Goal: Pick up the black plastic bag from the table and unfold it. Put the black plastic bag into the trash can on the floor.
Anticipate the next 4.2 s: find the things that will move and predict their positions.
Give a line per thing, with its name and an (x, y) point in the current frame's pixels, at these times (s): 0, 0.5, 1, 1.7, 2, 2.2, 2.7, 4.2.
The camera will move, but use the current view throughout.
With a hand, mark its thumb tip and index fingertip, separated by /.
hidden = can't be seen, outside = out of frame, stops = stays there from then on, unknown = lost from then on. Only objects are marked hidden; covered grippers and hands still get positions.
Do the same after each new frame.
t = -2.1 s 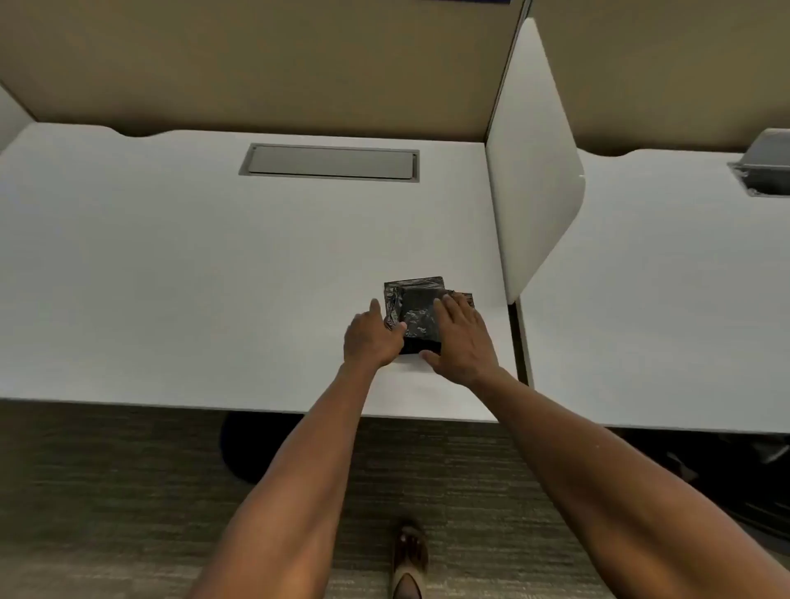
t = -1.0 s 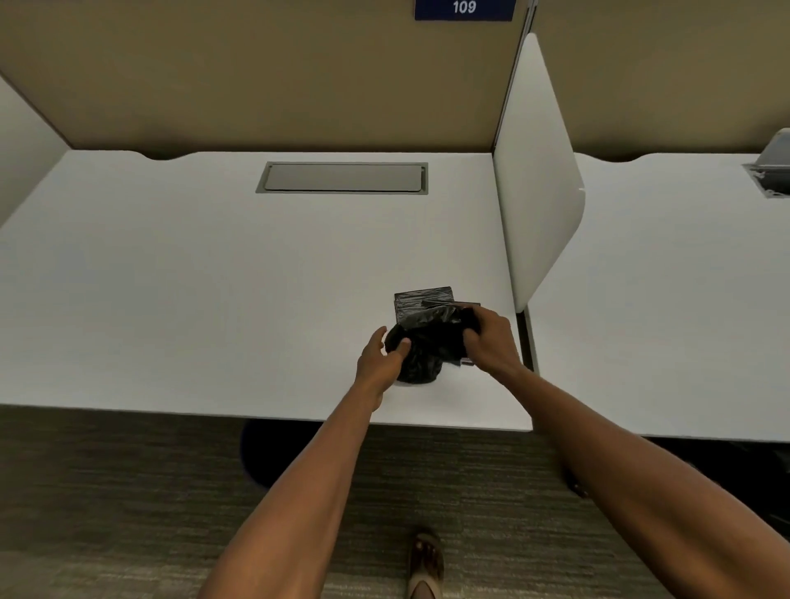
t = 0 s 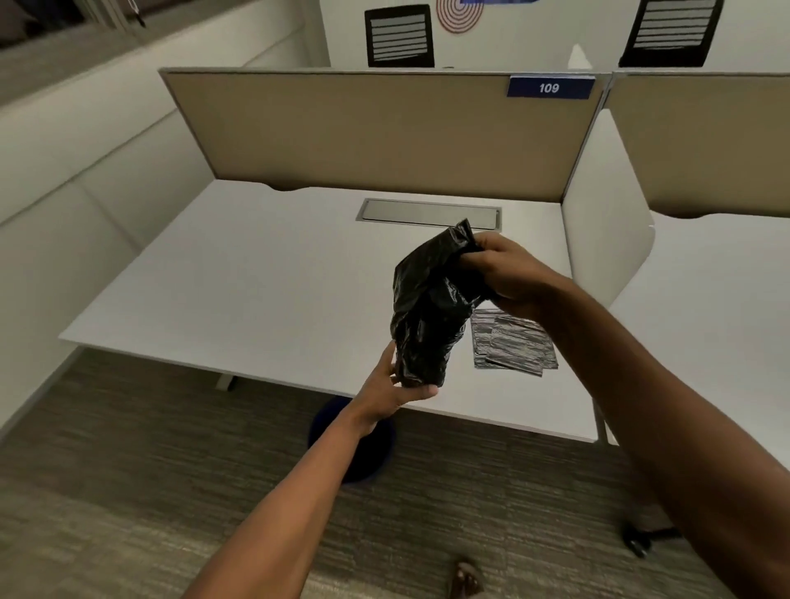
black plastic bag: (432, 303) (379, 329) (306, 435) (228, 503) (224, 527) (211, 559) (192, 556) (319, 449)
left hand: (439, 393)/(408, 342) (330, 414)/(332, 415) (246, 388)/(269, 378) (149, 475)/(152, 470) (117, 517)/(94, 469) (197, 511)/(200, 462) (191, 489)/(193, 494) (289, 457)/(287, 453)
right hand: (453, 266)/(436, 269) (422, 247)/(407, 253) (315, 399)/(307, 393) (303, 437)/(295, 449) (283, 453)/(280, 461) (236, 473)/(239, 475) (249, 460)/(268, 456) (372, 449)/(368, 442)

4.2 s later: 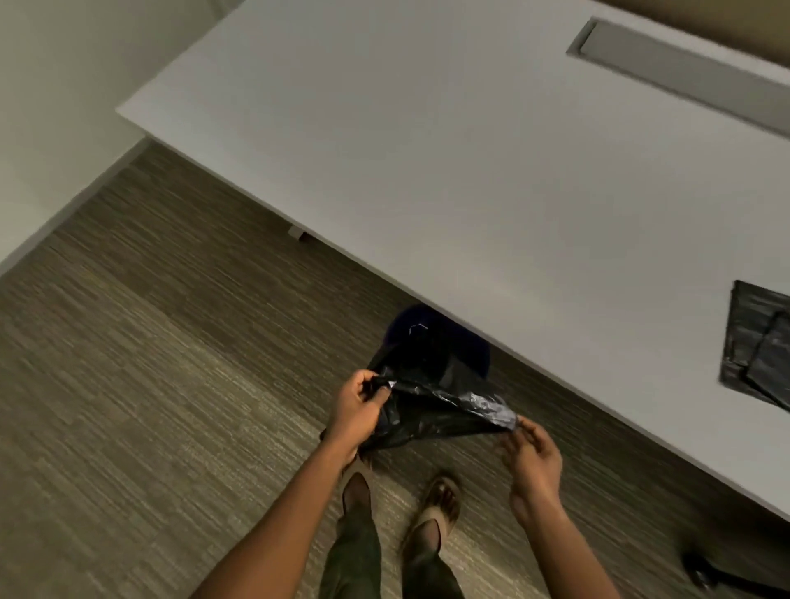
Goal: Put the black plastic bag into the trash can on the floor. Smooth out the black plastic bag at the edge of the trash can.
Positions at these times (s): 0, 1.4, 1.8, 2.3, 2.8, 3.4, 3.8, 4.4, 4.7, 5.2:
black plastic bag: (432, 398) (416, 387) (420, 365) (434, 340) (435, 339) (431, 344) (430, 343) (433, 354) stops
left hand: (388, 391)/(386, 384) (370, 341)/(369, 343) (388, 325)/(394, 315) (404, 321)/(399, 298) (409, 320)/(400, 298) (398, 310)/(411, 324) (405, 345)/(402, 340) (376, 397)/(393, 383) (372, 405)/(393, 392) (384, 397)/(394, 391)
right hand: (507, 429)/(506, 418) (468, 377)/(466, 373) (473, 346)/(462, 338) (476, 324)/(474, 311) (465, 315)/(477, 302) (470, 309)/(475, 328) (455, 354)/(462, 345) (482, 404)/(478, 390) (481, 411)/(472, 395) (492, 380)/(488, 379)

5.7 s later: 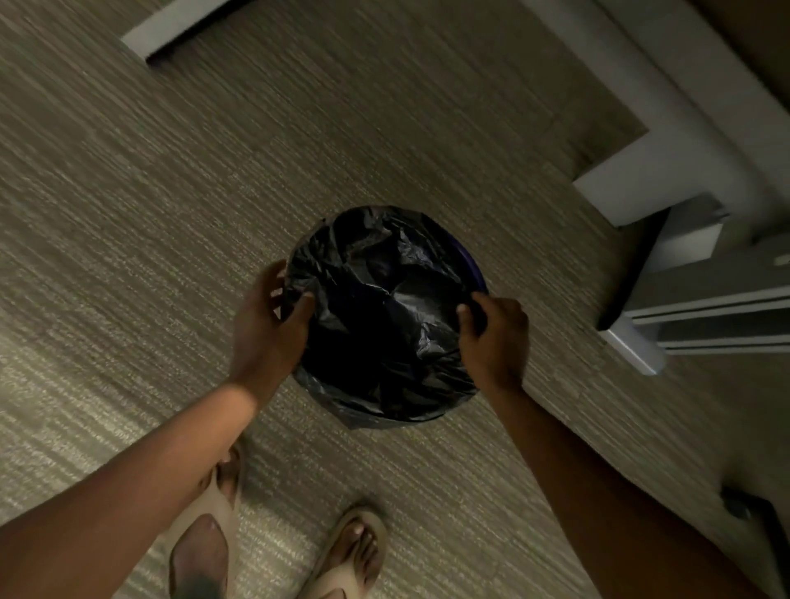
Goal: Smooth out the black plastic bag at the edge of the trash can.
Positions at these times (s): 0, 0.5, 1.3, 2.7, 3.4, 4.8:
left hand: (310, 293)/(289, 261) (305, 300)/(295, 264) (320, 279)/(308, 249) (344, 200)/(342, 197) (344, 184)/(336, 231) (401, 413)/(401, 356)
right hand: (467, 308)/(473, 300) (458, 299)/(469, 296) (490, 290)/(490, 297) (492, 289)/(490, 284) (492, 298)/(500, 282) (439, 349)/(441, 339)

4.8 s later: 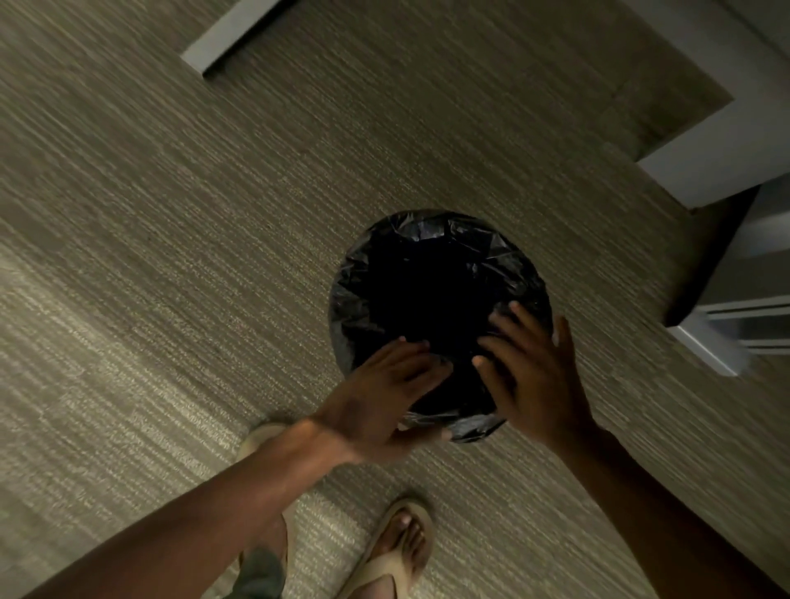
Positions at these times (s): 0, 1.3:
black plastic bag: (438, 321) (361, 258)
round blue trash can: (438, 324) (361, 261)
left hand: (445, 419)/(444, 361) (270, 299)/(271, 290)
right hand: (484, 354)/(485, 342) (441, 303)/(442, 302)

